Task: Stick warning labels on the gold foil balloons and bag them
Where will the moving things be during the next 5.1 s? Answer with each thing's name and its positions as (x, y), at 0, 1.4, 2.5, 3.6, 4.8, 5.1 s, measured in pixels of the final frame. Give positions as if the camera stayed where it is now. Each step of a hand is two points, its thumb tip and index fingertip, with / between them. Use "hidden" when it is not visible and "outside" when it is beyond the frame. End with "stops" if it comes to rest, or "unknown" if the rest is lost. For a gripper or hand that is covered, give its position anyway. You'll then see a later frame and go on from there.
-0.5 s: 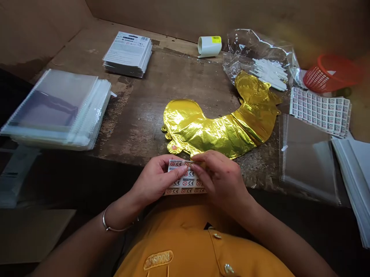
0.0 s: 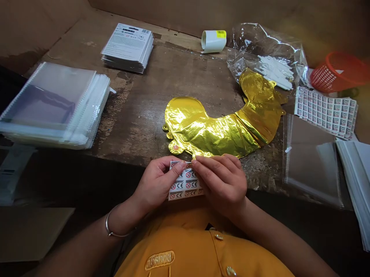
sheet of CE warning labels: (185, 181) (189, 176) (186, 173) (183, 174) (196, 177) (194, 177)
gold foil balloon: (225, 135) (225, 135) (225, 135) (225, 135) (233, 127) (265, 86)
small CE warning sticker: (188, 165) (191, 139) (183, 142) (179, 141) hidden hidden
left hand: (189, 164)/(187, 172) (174, 163)/(179, 163) (175, 160)/(181, 158) (172, 161)/(174, 161) (186, 159)/(184, 162) (182, 159)/(184, 162)
right hand: (198, 172)/(190, 165) (195, 132)/(195, 136) (186, 138)/(186, 143) (185, 152)/(178, 144) (210, 135)/(204, 133) (284, 91)/(281, 93)

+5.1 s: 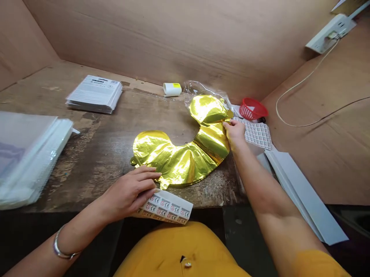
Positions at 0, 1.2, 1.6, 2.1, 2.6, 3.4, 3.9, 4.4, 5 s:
sheet of CE warning labels: (164, 208) (153, 213) (150, 211) (148, 216) (150, 209) (162, 210) (161, 210) (160, 211) (157, 214)
gold foil balloon: (210, 120) (211, 129) stops
small CE warning sticker: hidden hidden hidden (145, 196) (145, 194) (158, 170) (152, 171) (150, 173) (148, 174)
left hand: (151, 191)/(154, 194) (154, 198)/(153, 200) (154, 197)/(152, 200) (156, 200)/(154, 196) (155, 199)/(154, 199) (142, 197)/(145, 197) stops
right hand: (222, 124)/(221, 125) (154, 193)/(153, 191) (155, 198)/(152, 196) (155, 204)/(149, 203) (155, 195)/(150, 193) (160, 166)/(162, 170) (154, 168)/(155, 172) (154, 169)/(156, 175) (155, 183)/(148, 176)

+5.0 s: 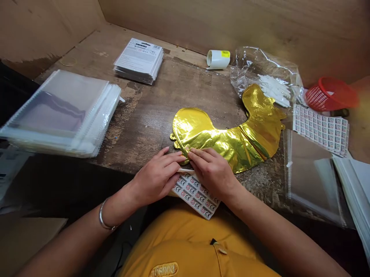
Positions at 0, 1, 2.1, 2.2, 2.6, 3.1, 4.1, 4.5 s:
sheet of CE warning labels: (194, 194) (204, 195) (220, 184) (219, 187) (224, 195) (226, 204) (232, 210) (217, 203)
gold foil balloon: (232, 147) (237, 144) (263, 115) stops
left hand: (177, 174)/(182, 173) (190, 170)/(189, 171) (192, 170)/(187, 172) (195, 174)/(190, 176) (190, 194)/(173, 160) (203, 197)/(196, 183) (203, 205)/(199, 207) (198, 191)/(186, 196)
right hand: (193, 164)/(186, 155) (200, 159)/(202, 143) (272, 194)/(260, 186) (257, 191)/(250, 182) (260, 193)/(250, 187) (268, 206)/(291, 207) (262, 210)/(262, 215) (250, 196)/(250, 207)

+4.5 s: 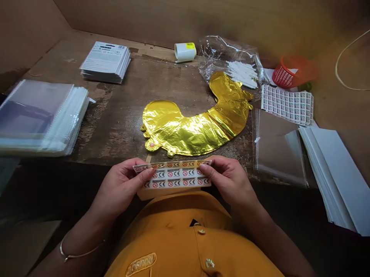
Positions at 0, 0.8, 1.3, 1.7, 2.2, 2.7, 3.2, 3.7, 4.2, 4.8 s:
sheet of CE warning labels: (175, 175) (167, 165) (159, 176) (150, 181) (148, 178) (144, 180) stops
left hand: (157, 168)/(151, 174) (137, 153)/(129, 146) (169, 165)/(167, 168) (166, 163)/(165, 170) (165, 160)/(165, 166) stops
right hand: (201, 165)/(205, 176) (193, 158)/(192, 165) (178, 166)/(179, 174) (181, 158)/(180, 148) (172, 157)/(172, 159) (172, 161)/(166, 160) (174, 159)/(168, 161) (172, 159)/(169, 159) (171, 156)/(169, 153) (175, 159)/(171, 159)

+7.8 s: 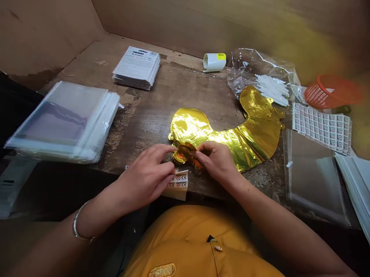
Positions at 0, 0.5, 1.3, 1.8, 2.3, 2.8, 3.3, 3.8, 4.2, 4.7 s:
sheet of CE warning labels: (172, 183) (176, 186) (183, 187) (181, 187) (180, 187) (183, 185) (182, 185) (184, 190) (177, 197) (174, 206)
gold foil balloon: (230, 146) (231, 147) (234, 144) (231, 146) (227, 145) (227, 142) (260, 115) stops
left hand: (170, 173)/(169, 176) (177, 174)/(174, 178) (186, 173)/(183, 176) (189, 173)/(186, 176) (189, 172)/(186, 175) (188, 171)/(186, 177) (187, 172)/(186, 176) (185, 182)/(186, 178) (184, 188)/(181, 189) (189, 187)/(185, 192)
right hand: (194, 151)/(196, 156) (186, 162)/(184, 150) (192, 135)/(203, 149) (198, 160)/(194, 154) (195, 160)/(199, 141) (214, 153)/(209, 156) (287, 115)/(292, 110) (203, 179)/(203, 183) (203, 180)/(204, 184) (194, 183)/(191, 180)

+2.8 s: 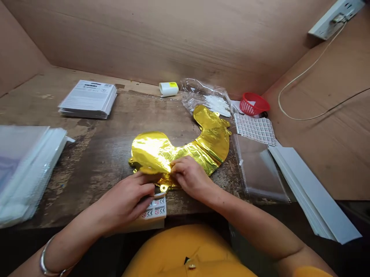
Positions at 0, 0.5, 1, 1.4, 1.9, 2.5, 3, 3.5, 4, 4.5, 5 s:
sheet of CE warning labels: (147, 212) (147, 213) (147, 219) (139, 229) (135, 242) (128, 249) (129, 245) (138, 215) (142, 210) stops
gold foil balloon: (186, 156) (211, 127) stops
small CE warning sticker: hidden hidden hidden hidden hidden (150, 210) (150, 209) (158, 168) (150, 173) (149, 173) hidden
left hand: (151, 195)/(150, 202) (150, 196)/(150, 201) (145, 210)/(148, 204) (145, 216)/(144, 218) (149, 214)/(148, 220) (147, 214)/(145, 221) (147, 215)/(144, 221) (129, 204)/(133, 206) (134, 201)/(140, 199) (133, 201)/(143, 197) (136, 199)/(145, 196)
right hand: (176, 170)/(172, 173) (228, 125)/(230, 121) (165, 200)/(167, 204) (165, 201)/(168, 205) (155, 208)/(151, 205) (157, 215)/(150, 218) (160, 209)/(151, 211) (160, 168)/(163, 169) (153, 172)/(155, 176) (153, 172)/(155, 175) (162, 166)/(157, 163)

